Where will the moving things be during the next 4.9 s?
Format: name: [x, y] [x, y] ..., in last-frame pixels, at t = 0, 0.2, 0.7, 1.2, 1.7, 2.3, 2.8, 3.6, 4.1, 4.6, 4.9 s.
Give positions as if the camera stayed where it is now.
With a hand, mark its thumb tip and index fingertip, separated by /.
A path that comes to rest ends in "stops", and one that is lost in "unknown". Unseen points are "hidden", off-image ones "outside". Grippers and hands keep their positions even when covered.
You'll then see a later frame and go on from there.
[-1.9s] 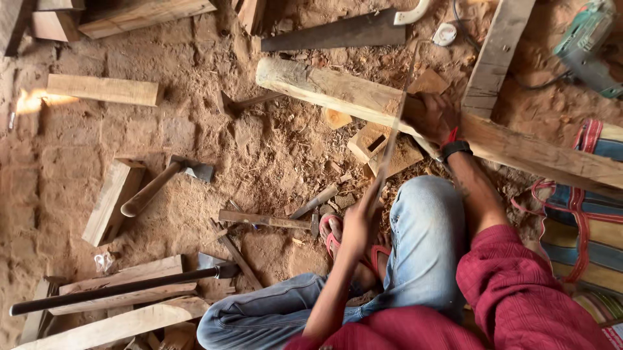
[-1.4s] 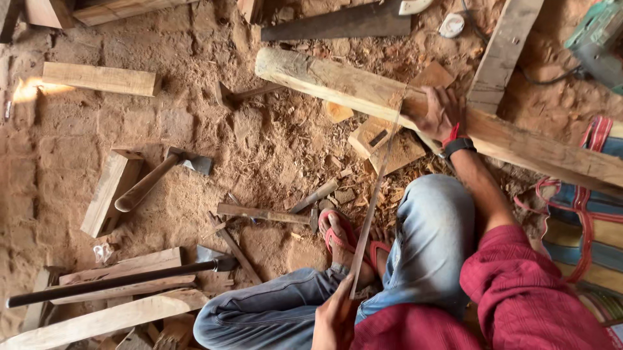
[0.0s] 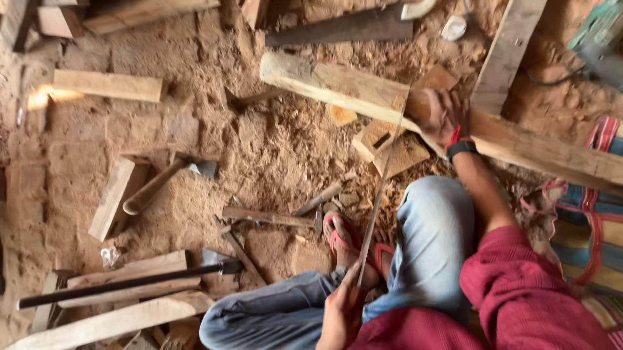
long metal file: [380, 194] [393, 153] [376, 194] [406, 83] [414, 60] [384, 145] [365, 191] [374, 174] [396, 100] [375, 176] [412, 52]
long wooden beam with shaped end: [456, 124] [460, 122] [452, 121] [454, 120] [456, 122] [451, 118] [444, 119] [448, 107] [452, 109] [450, 110] [454, 113]
left hand: [362, 276]/[359, 251] [377, 221]/[376, 193] [356, 282]/[357, 259] [387, 179]/[385, 148] [394, 149]/[393, 118] [371, 213]/[368, 187] [348, 266]/[344, 240] [361, 259]/[353, 228] [380, 181]/[376, 153] [356, 261]/[355, 235] [402, 122]/[399, 91]
right hand: [418, 118]/[428, 88] [413, 119]/[427, 87] [410, 124]/[428, 90] [409, 116]/[422, 84] [404, 112]/[420, 78] [401, 123]/[418, 77] [394, 124]/[414, 82] [403, 108]/[417, 74] [399, 119]/[416, 72] [406, 115]/[419, 72] [402, 111]/[415, 73]

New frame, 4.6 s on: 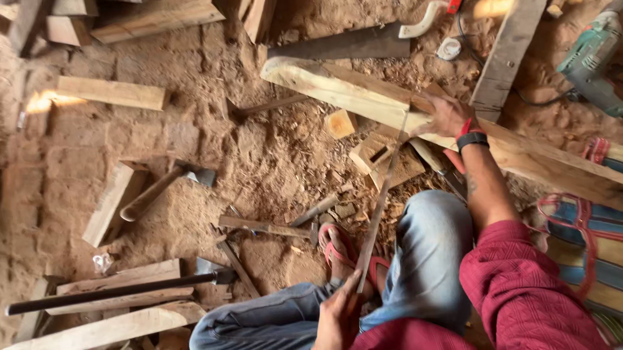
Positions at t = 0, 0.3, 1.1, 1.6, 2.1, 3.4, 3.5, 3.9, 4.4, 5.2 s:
long metal file: [382, 199] [422, 73] [415, 81] [400, 121] [375, 200] [365, 199] [363, 201] [390, 114] [397, 85] [395, 76]
long wooden beam with shaped end: [458, 130] [462, 134] [454, 137] [453, 137] [449, 135] [439, 133] [438, 132] [435, 137] [435, 142] [429, 141]
left hand: [360, 290]/[359, 262] [410, 144]/[408, 112] [402, 151]/[399, 122] [381, 188]/[384, 163] [355, 286]/[355, 260] [345, 282]/[342, 258] [346, 276]/[345, 252] [373, 184]/[376, 158] [385, 142]/[384, 116] [385, 138]/[382, 111]
right hand: [412, 134]/[425, 91] [408, 130]/[422, 92] [402, 141]/[417, 100] [403, 136]/[418, 99] [404, 137]/[413, 99] [398, 132]/[400, 101] [397, 133]/[401, 102] [390, 138]/[404, 101] [387, 141]/[400, 102] [382, 134]/[396, 100]

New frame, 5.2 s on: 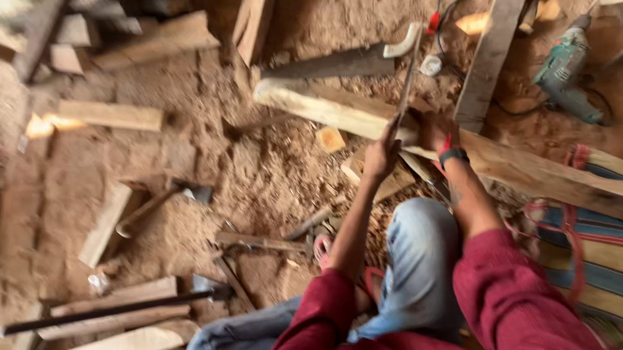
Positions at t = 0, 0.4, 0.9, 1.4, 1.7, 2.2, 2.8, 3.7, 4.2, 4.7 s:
long metal file: [409, 78] [371, 205] [376, 181] [408, 70] [371, 187] [374, 194] [366, 193] [375, 177] [398, 83] [384, 139]
long wooden beam with shaped end: [446, 146] [443, 137] [445, 134] [446, 135] [445, 126] [450, 133] [444, 139] [436, 140] [439, 139] [442, 139]
left hand: [400, 143]/[396, 115] [359, 275]/[356, 249] [364, 252]/[361, 226] [396, 145]/[392, 118] [352, 278]/[349, 254] [357, 303]/[350, 266] [349, 304]/[342, 266] [363, 257]/[361, 227] [389, 159]/[384, 129] [376, 208]/[373, 179]
right hand: [395, 140]/[408, 105] [400, 135]/[407, 104] [398, 133]/[405, 97] [393, 134]/[405, 100] [404, 124]/[411, 100] [420, 138]/[422, 99] [402, 146]/[409, 103] [393, 147]/[404, 103] [398, 136]/[404, 104] [389, 149]/[405, 103]

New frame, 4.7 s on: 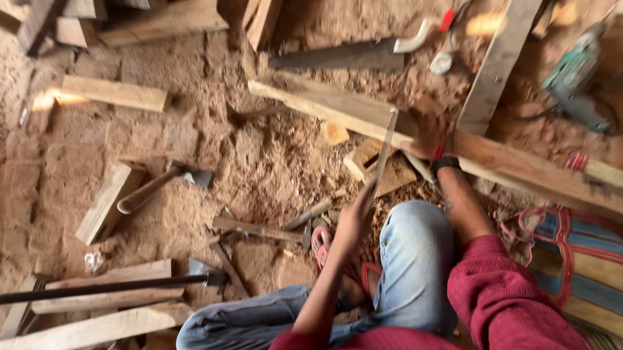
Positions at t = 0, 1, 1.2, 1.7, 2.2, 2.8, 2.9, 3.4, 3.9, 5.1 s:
long metal file: [388, 138] [380, 164] [370, 198] [378, 167] [409, 76] [374, 180] [371, 186] [375, 180] [385, 168] [415, 98]
long wooden beam with shaped end: [443, 142] [441, 143] [439, 143] [439, 146] [442, 141] [448, 139] [448, 139] [448, 139] [452, 134] [457, 129]
left hand: [375, 203]/[375, 175] [362, 237]/[361, 206] [345, 292]/[348, 265] [357, 238]/[360, 210] [392, 153]/[388, 122] [350, 265]/[350, 240] [348, 268]/[348, 243] [348, 263]/[347, 236] [359, 263]/[358, 234] [393, 181]/[394, 150]
right hand: [391, 148]/[410, 104] [394, 145]/[412, 103] [393, 148]/[410, 104] [392, 147]/[409, 101] [394, 147]/[412, 100] [399, 103]/[402, 90] [394, 103]/[398, 97] [397, 101]/[410, 93] [404, 138]/[426, 96] [407, 136]/[427, 96]

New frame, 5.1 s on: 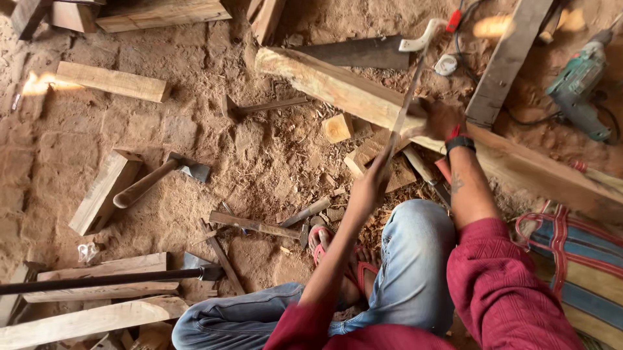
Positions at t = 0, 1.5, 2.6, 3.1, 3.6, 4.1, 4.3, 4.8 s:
long metal file: [407, 99] [375, 182] [419, 78] [396, 131] [376, 188] [404, 108] [374, 187] [400, 117]
left hand: [383, 180]/[385, 149] [354, 262]/[357, 236] [405, 135]/[403, 108] [374, 197]/[375, 175] [349, 277]/[348, 248] [378, 191]/[378, 165] [346, 272]/[345, 245] [377, 202]/[377, 175]
right hand: [399, 136]/[421, 96] [401, 136]/[412, 98] [399, 138]/[417, 101] [401, 137]/[412, 101] [403, 132]/[414, 99] [399, 138]/[416, 107] [400, 135]/[412, 102] [400, 138]/[413, 108]

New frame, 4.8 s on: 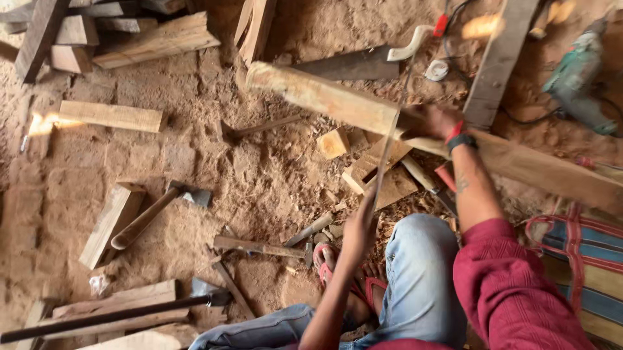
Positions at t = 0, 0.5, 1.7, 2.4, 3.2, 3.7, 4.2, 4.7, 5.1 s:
long metal file: [394, 122] [408, 87] [393, 122] [373, 189] [378, 194] [387, 154] [398, 103] [378, 192] [380, 187]
long wooden beam with shaped end: [445, 136] [445, 147] [439, 142] [447, 131] [446, 157] stops
left hand: [379, 211]/[376, 184] [394, 151]/[392, 121] [371, 206]/[371, 176] [355, 273]/[351, 247] [362, 293]/[359, 263] [378, 238]/[373, 204] [394, 172]/[384, 142] [365, 265]/[364, 238] [370, 261]/[367, 232]
right hand: [399, 142]/[409, 109] [394, 148]/[410, 106] [396, 146]/[410, 112] [407, 141]/[424, 99] [389, 164]/[410, 120] [391, 164]/[408, 120] [398, 158]/[406, 122] [390, 162]/[408, 121] [398, 165]/[408, 122]

